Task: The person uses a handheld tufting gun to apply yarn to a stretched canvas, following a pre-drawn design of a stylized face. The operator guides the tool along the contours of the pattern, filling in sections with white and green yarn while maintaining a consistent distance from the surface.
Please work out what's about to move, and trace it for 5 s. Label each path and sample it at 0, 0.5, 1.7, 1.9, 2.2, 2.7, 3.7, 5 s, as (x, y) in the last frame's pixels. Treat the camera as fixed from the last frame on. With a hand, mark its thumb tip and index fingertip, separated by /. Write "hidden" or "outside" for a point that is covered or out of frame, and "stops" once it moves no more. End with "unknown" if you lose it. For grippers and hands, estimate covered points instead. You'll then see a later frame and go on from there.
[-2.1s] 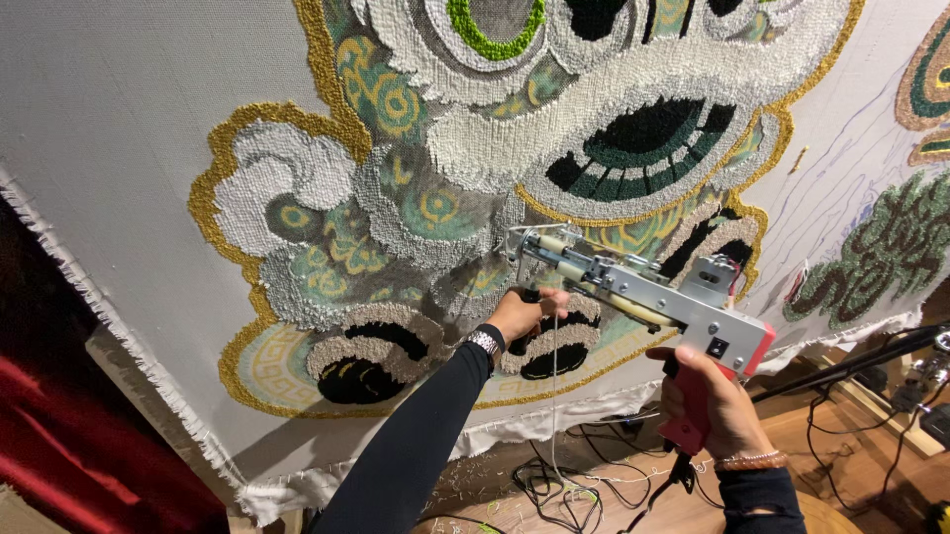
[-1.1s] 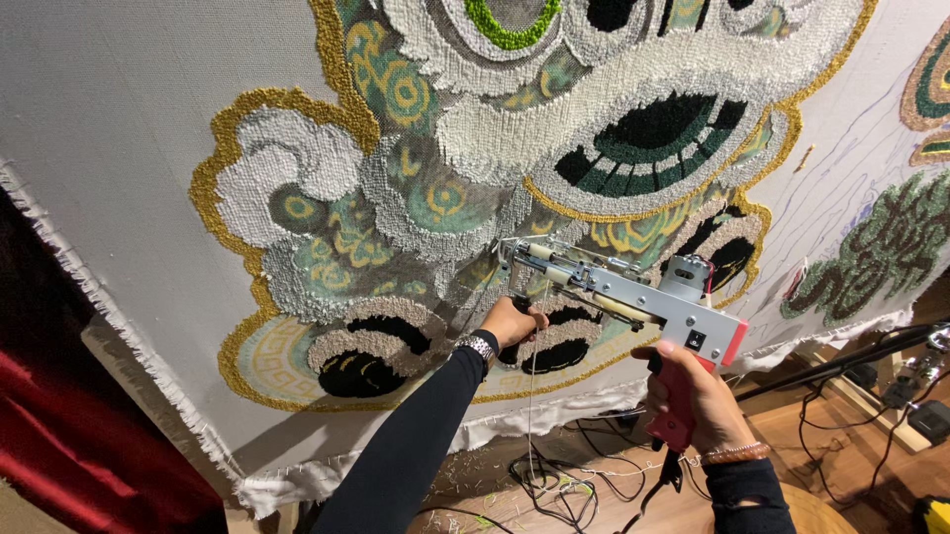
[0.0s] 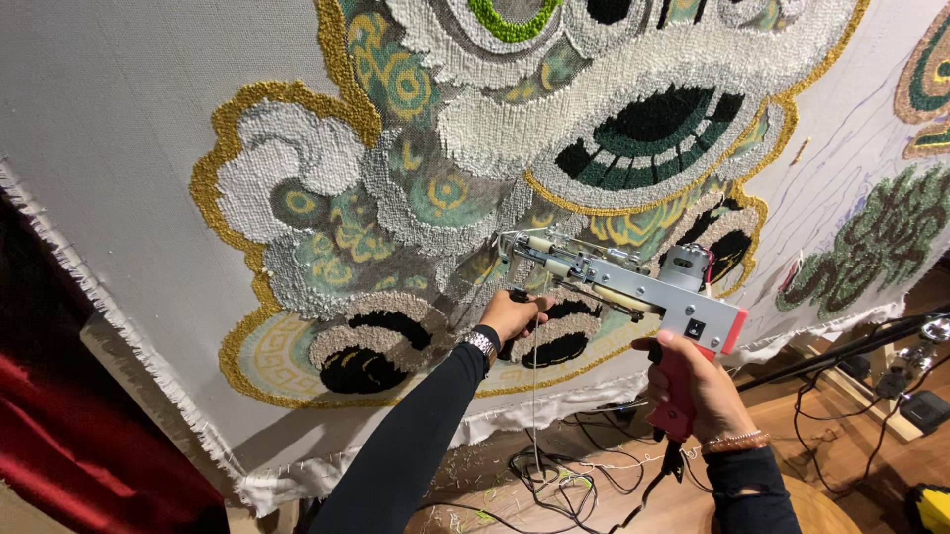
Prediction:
silver and red tufting gun: (646, 294) (613, 280) (579, 286) (578, 282) (578, 280) (585, 271) (587, 264) (700, 293)
left hand: (551, 299)/(542, 309) (527, 283)/(517, 289) (490, 270)/(474, 277) (491, 266)/(475, 278) (491, 266)/(477, 281) (496, 260)/(477, 269) (500, 249)/(490, 268) (592, 284)/(596, 286)
right hand: (665, 335)/(637, 346) (614, 323)/(606, 335) (564, 322)/(566, 340) (564, 320)/(565, 337) (566, 318)/(564, 338) (569, 311)/(568, 330) (570, 303)/(575, 324) (733, 346)/(689, 345)

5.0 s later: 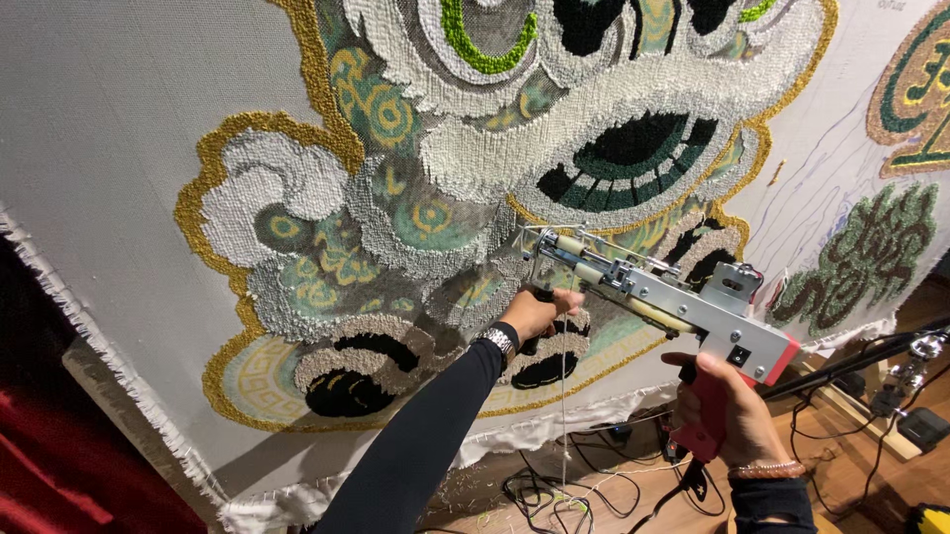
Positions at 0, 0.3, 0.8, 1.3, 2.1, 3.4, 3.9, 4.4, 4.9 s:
silver and red tufting gun: (675, 307) (660, 311) (665, 319) (640, 324) (627, 327) (647, 334) (650, 333) (648, 324) (645, 322)
left hand: (573, 299)/(578, 301) (565, 307)/(564, 307) (473, 240)/(505, 201) (489, 171)/(501, 197) (487, 175)/(496, 198) (495, 292)/(483, 295) (563, 322)/(557, 307) (562, 326)/(555, 327) (557, 331)/(553, 334)
right hand: (706, 358)/(665, 358) (685, 361)/(651, 365) (685, 373)/(650, 371) (659, 372)/(626, 372) (646, 376)/(617, 376) (672, 383)/(636, 382) (677, 383)/(643, 381) (676, 372)/(647, 378) (675, 371)/(641, 378)

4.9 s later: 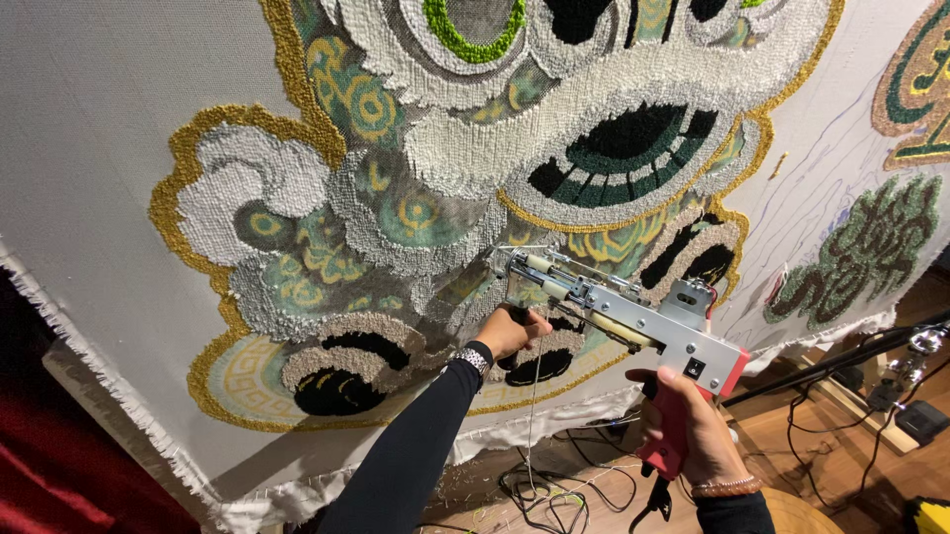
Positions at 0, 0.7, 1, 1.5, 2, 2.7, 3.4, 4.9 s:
silver and red tufting gun: (638, 320) (632, 313) (616, 303) (570, 308) (564, 310) (556, 297) (558, 290) (663, 306)
left hand: (549, 329)/(545, 332) (545, 323)/(539, 325) (538, 310)/(531, 313) (511, 294)/(503, 300) (483, 283)/(469, 294) (486, 270)/(470, 286) (488, 266)/(471, 281) (568, 294)/(557, 284)
right hand: (667, 374)/(633, 379) (657, 364)/(626, 371) (636, 352)/(623, 372) (562, 355)/(566, 370) (547, 357)/(550, 378) (539, 344)/(543, 359) (541, 339)/(546, 351) (693, 362)/(657, 365)

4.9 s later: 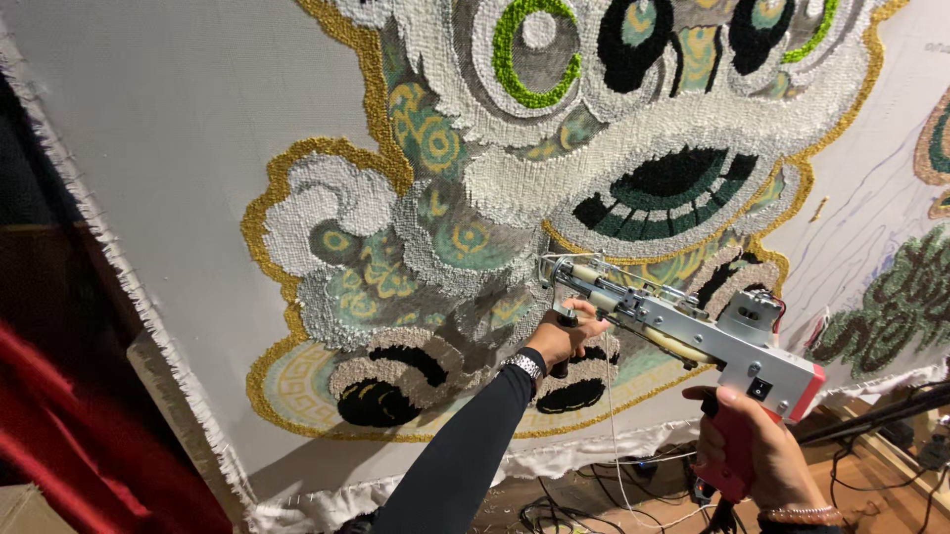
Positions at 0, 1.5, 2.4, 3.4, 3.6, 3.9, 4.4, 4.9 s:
silver and red tufting gun: (698, 340) (692, 344) (685, 346) (667, 333) (650, 324) (620, 317) (626, 319) (618, 316)
left hand: (605, 324)/(594, 314) (589, 344)/(582, 348) (591, 339)/(588, 345) (583, 326)/(578, 334) (575, 316)/(573, 324) (563, 311)/(557, 316) (561, 323)/(548, 324) (543, 310)/(525, 320)
right hand: (728, 394)/(691, 396) (715, 399)/(685, 409) (708, 400)/(677, 408) (677, 382)/(656, 394) (651, 373)/(644, 384) (616, 368)/(625, 392) stops

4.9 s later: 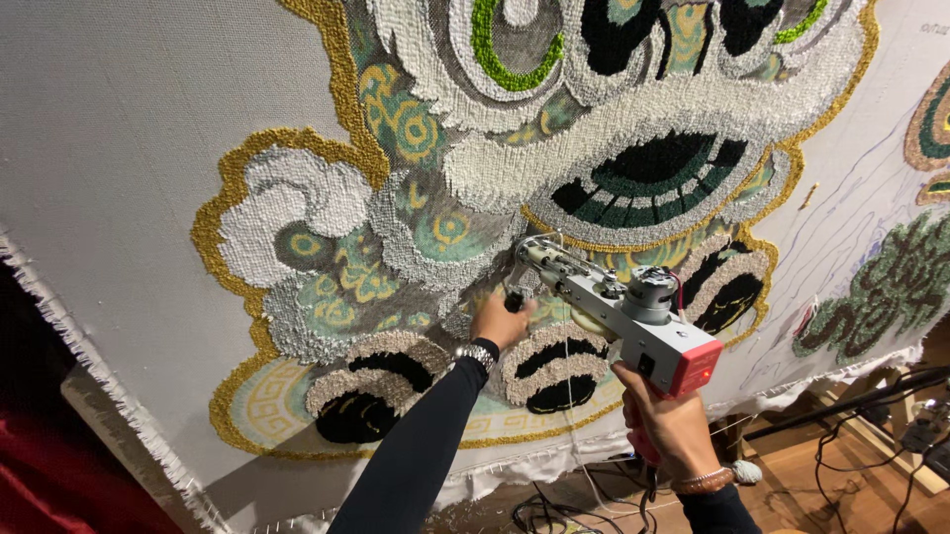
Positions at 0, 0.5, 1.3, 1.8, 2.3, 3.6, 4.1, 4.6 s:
silver and red tufting gun: (615, 311) (611, 306) (616, 293) (669, 298) (754, 310) (676, 360) (669, 348) (650, 337)
left hand: (533, 307)/(514, 318) (522, 292)/(509, 310) (525, 278)/(515, 297) (590, 291)/(579, 281) (632, 300)/(633, 304) (572, 368)/(571, 372) (565, 349)/(562, 355) (556, 337)/(550, 355)
right hand: (620, 372)/(626, 387) (610, 359)/(613, 377) (619, 351)/(623, 380) (692, 350)/(693, 370) (797, 370)/(759, 380) (725, 412)/(713, 426) (706, 399)/(692, 409) (678, 384)/(670, 395)

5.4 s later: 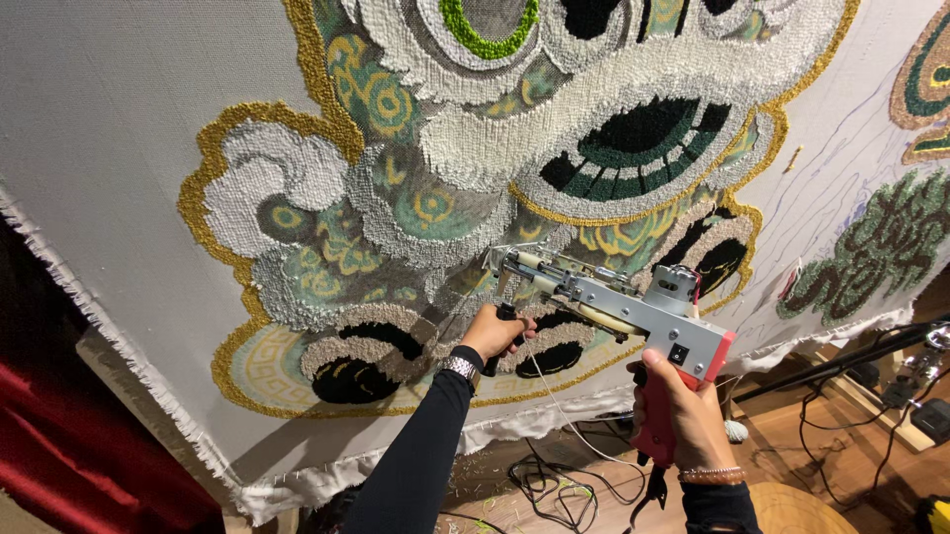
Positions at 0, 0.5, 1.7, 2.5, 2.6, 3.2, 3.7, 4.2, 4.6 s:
silver and red tufting gun: (628, 309) (632, 308) (624, 297) (558, 308) (555, 308) (556, 298) (543, 301) (551, 291) (603, 284)
left hand: (527, 321)/(530, 326) (531, 323)/(533, 328) (531, 310)/(525, 321) (477, 287)/(462, 290) (473, 285)/(459, 286) (465, 274)/(456, 275) (467, 277)/(458, 284) (468, 268)/(459, 271) (540, 280)/(541, 274)
right hand: (651, 355)/(650, 360) (656, 352)/(646, 363) (644, 339)/(636, 349) (546, 355)/(549, 364) (535, 356)/(540, 370) (535, 342)/(532, 352) (531, 361)/(535, 373) (536, 351)/(540, 360) (615, 339)/(616, 342)

